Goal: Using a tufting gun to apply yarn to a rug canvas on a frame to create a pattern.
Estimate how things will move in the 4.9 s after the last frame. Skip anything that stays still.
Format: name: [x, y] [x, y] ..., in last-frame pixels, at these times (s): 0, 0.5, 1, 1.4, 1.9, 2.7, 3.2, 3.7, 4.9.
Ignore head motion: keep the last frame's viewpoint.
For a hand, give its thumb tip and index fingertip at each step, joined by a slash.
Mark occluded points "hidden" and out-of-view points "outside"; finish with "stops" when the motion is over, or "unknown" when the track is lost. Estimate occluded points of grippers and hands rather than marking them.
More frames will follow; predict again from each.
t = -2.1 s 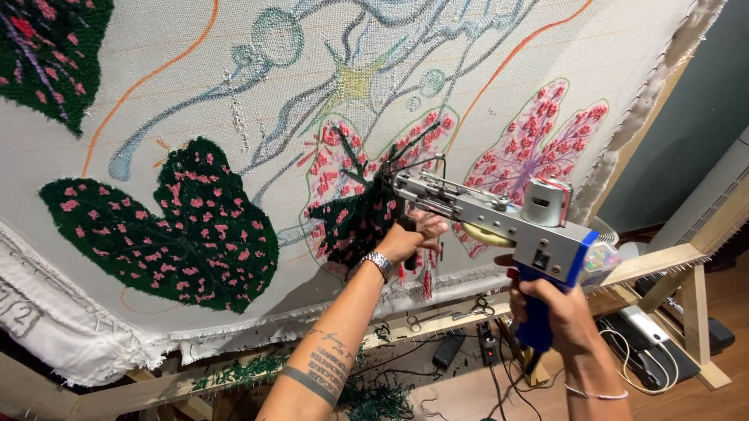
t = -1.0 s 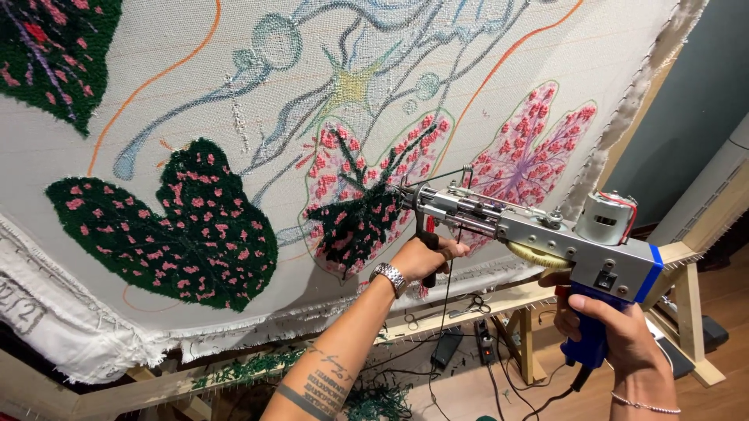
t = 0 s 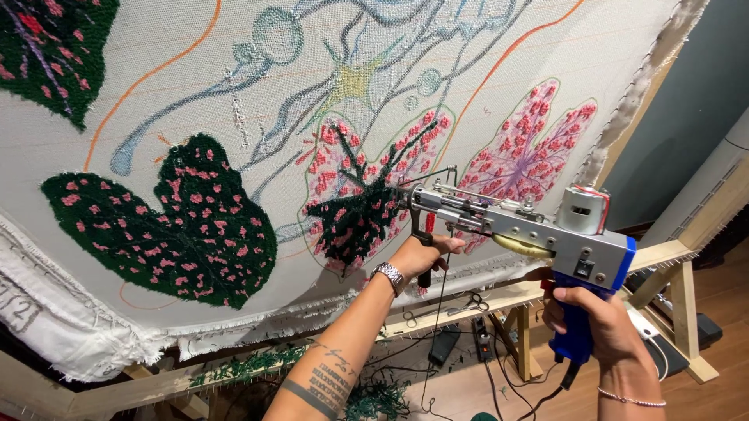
silver and blue tufting gun: [543, 239] [527, 232] [506, 227] [479, 229] [482, 225] [550, 250] [571, 240] [564, 240] [543, 255]
left hand: [457, 239]/[463, 243] [451, 247]/[450, 249] [445, 233]/[441, 238] [428, 221]/[419, 223] [430, 215]/[427, 211] [462, 242]/[469, 241] [433, 224]/[440, 223] [384, 197]/[393, 199] [446, 245]/[454, 243]
right hand: [560, 292]/[553, 286] [542, 284]/[523, 277] [519, 276]/[507, 268] [483, 278]/[483, 264] [490, 270]/[480, 260] [572, 304]/[556, 290] [588, 303]/[574, 284] [582, 303]/[574, 287] [548, 306]/[543, 301]

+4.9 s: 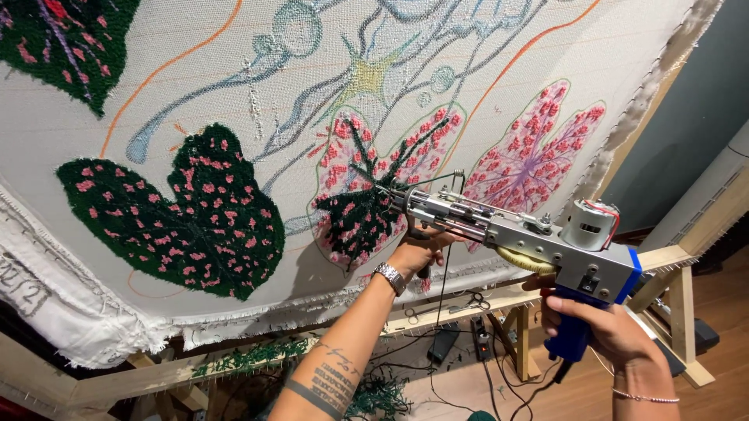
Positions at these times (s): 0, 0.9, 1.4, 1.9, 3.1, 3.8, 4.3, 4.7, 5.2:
silver and blue tufting gun: [548, 251] [552, 242] [543, 237] [535, 233] [497, 224] [536, 232] [573, 246] [563, 244] [555, 242]
left hand: [452, 241]/[460, 239] [464, 249]/[468, 252] [463, 253]/[452, 257] [461, 248]/[450, 255] [440, 213]/[441, 214] [459, 231]/[464, 225] [476, 241]/[482, 242] [461, 256]/[465, 257] [465, 253]/[472, 246]
right hand: [552, 301]/[547, 297] [571, 298]/[563, 295] [555, 291]/[538, 280] [546, 286]/[532, 279] [504, 271]/[496, 261] [549, 286]/[534, 272] [589, 306]/[570, 288] [582, 304]/[559, 285] [573, 302]/[552, 287]

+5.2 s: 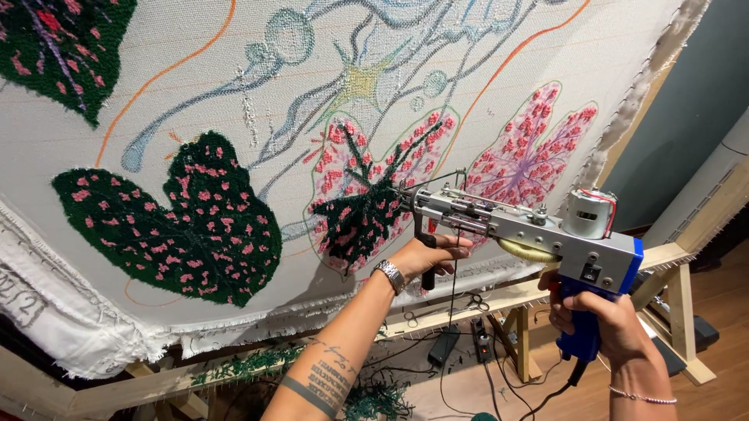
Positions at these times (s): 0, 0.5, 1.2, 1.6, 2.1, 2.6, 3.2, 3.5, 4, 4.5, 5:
silver and blue tufting gun: [550, 242] [540, 238] [521, 226] [498, 224] [485, 219] [505, 223] [569, 243] [564, 238] stops
left hand: [461, 255]/[468, 247] [452, 248]/[465, 247] [448, 243]/[441, 250] [438, 220]/[438, 228] [430, 212]/[433, 215] [440, 218]/[438, 211] [472, 240]/[483, 243] [462, 236]/[471, 234] [390, 187]/[401, 190] [403, 201]/[413, 203] [399, 190]/[399, 184]
right hand: [569, 302]/[548, 287] [560, 295]/[541, 283] [537, 280]/[518, 271] [502, 276]/[485, 260] [488, 269]/[478, 261] [511, 276]/[495, 259] [591, 306]/[573, 293] [586, 301]/[564, 285] stops

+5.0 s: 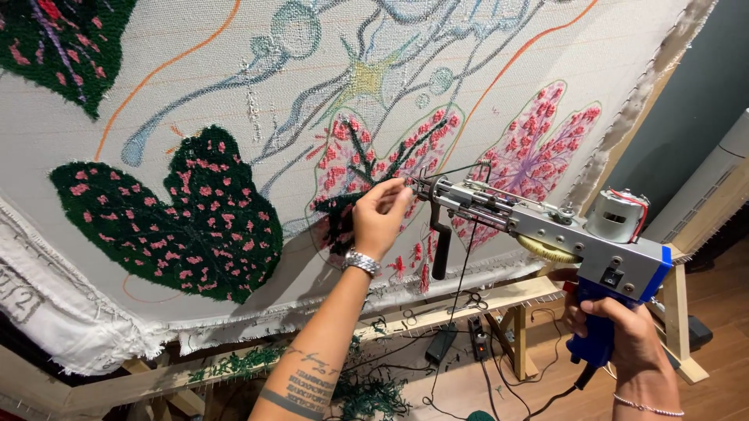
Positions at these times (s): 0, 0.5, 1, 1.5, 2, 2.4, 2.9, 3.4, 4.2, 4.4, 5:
silver and blue tufting gun: [566, 242] [564, 247] [571, 245] [569, 245] [560, 236] [563, 237] [548, 236] [536, 231] [500, 226] [499, 224] [507, 221]
left hand: [403, 187]/[402, 181] [415, 193]/[416, 183] [390, 192]/[395, 196] [457, 244]/[468, 239] [457, 236]/[465, 236] [458, 248]/[467, 248] [450, 250]/[459, 253] [446, 246]/[454, 247] [431, 222]/[428, 216] [431, 220]/[430, 216] [432, 218]/[434, 208]
right hand: [589, 304]/[566, 284] [586, 310]/[559, 282] [594, 310]/[573, 289] [588, 304]/[559, 287] [575, 295]/[560, 284] [580, 295]/[566, 288] [564, 292]/[552, 287] [554, 285]/[550, 283] [504, 276]/[492, 267] [504, 274]/[493, 265] [513, 273]/[495, 255]

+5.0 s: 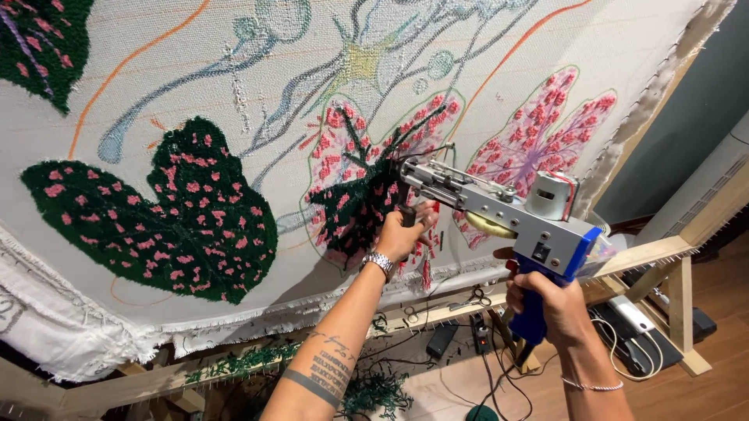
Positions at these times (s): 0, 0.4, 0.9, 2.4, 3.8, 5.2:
silver and blue tufting gun: [513, 222] [565, 241] [581, 247] [543, 232] [503, 219] [513, 217]
left hand: [432, 218]/[434, 207] [467, 238]/[473, 230] [483, 234]/[480, 226] [453, 247]/[459, 252] [441, 209]/[435, 201] [448, 207]/[442, 201]
right hand: [520, 280]/[501, 260] [586, 304]/[573, 292] [604, 313]/[577, 290] [562, 291]/[543, 281] [510, 270]/[499, 259] [522, 277]/[502, 260]

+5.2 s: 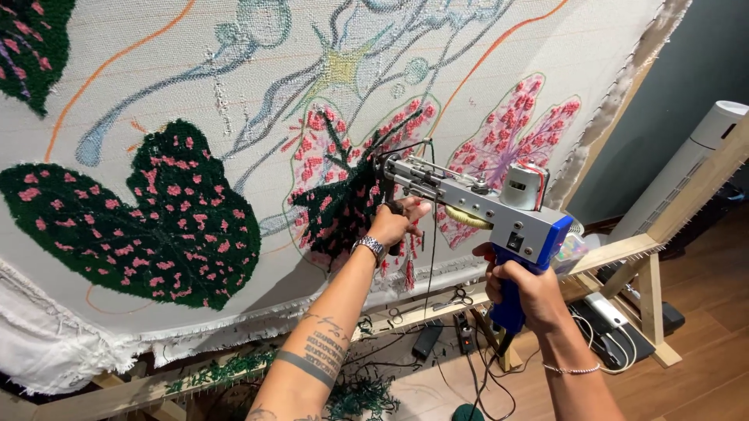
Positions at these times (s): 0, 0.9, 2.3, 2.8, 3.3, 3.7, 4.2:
silver and blue tufting gun: [490, 214] [557, 229] [529, 230] [519, 226] [501, 221] [478, 217] [477, 212]
left hand: [430, 206]/[424, 201] [458, 232]/[462, 233] [441, 238]/[449, 240] [442, 238]/[443, 238] [429, 231]/[433, 228] [423, 210]/[420, 210] [419, 205]/[419, 202]
right hand: [498, 270]/[480, 254] [579, 292]/[556, 272] [551, 289]/[531, 276] [541, 284]/[524, 274] [515, 277]/[495, 261] [484, 269]/[468, 257] [484, 264]/[470, 252]

